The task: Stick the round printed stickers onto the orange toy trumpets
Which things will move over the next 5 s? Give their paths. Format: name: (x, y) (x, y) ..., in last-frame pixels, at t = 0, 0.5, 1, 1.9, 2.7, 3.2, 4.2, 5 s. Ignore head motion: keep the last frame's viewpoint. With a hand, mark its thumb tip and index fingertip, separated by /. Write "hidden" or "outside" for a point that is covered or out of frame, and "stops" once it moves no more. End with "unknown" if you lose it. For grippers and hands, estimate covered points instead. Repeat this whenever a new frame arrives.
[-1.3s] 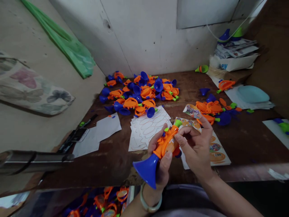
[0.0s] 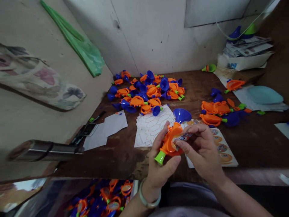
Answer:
orange toy trumpet with blue bell: (172, 139) (171, 137) (170, 138) (165, 144) (122, 149) stops
multicolored oval cartoon sticker: (182, 139) (180, 140) (178, 143) (169, 146) hidden hidden hidden hidden
white sheet of oval stickers: (217, 148) (217, 148) (217, 148) (217, 148) (187, 131) (168, 135) hidden (160, 130)
oval printed sticker with white back: hidden hidden hidden hidden hidden hidden (182, 153) (159, 182)
left hand: (180, 156)/(166, 128) (174, 148)/(166, 129) (173, 150)/(166, 132) (163, 156)/(160, 141) (181, 134)/(177, 135) (181, 139)/(176, 134) unknown
right hand: (176, 141)/(188, 136) (175, 143)/(186, 137) (179, 139)/(183, 138) (182, 126)/(189, 110) (195, 134)/(193, 122) (184, 141)/(184, 137) (191, 157)/(187, 154) (169, 182)/(166, 186)

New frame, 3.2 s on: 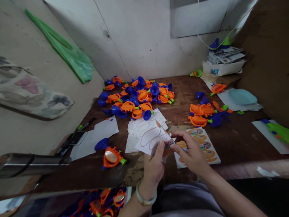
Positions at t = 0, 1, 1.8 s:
white sheet of oval stickers: (154, 139) hidden (149, 134)
oval printed sticker with white back: hidden (165, 155) (146, 186)
right hand: (170, 143)/(170, 139) (174, 157)/(169, 155) (155, 184)/(153, 188)

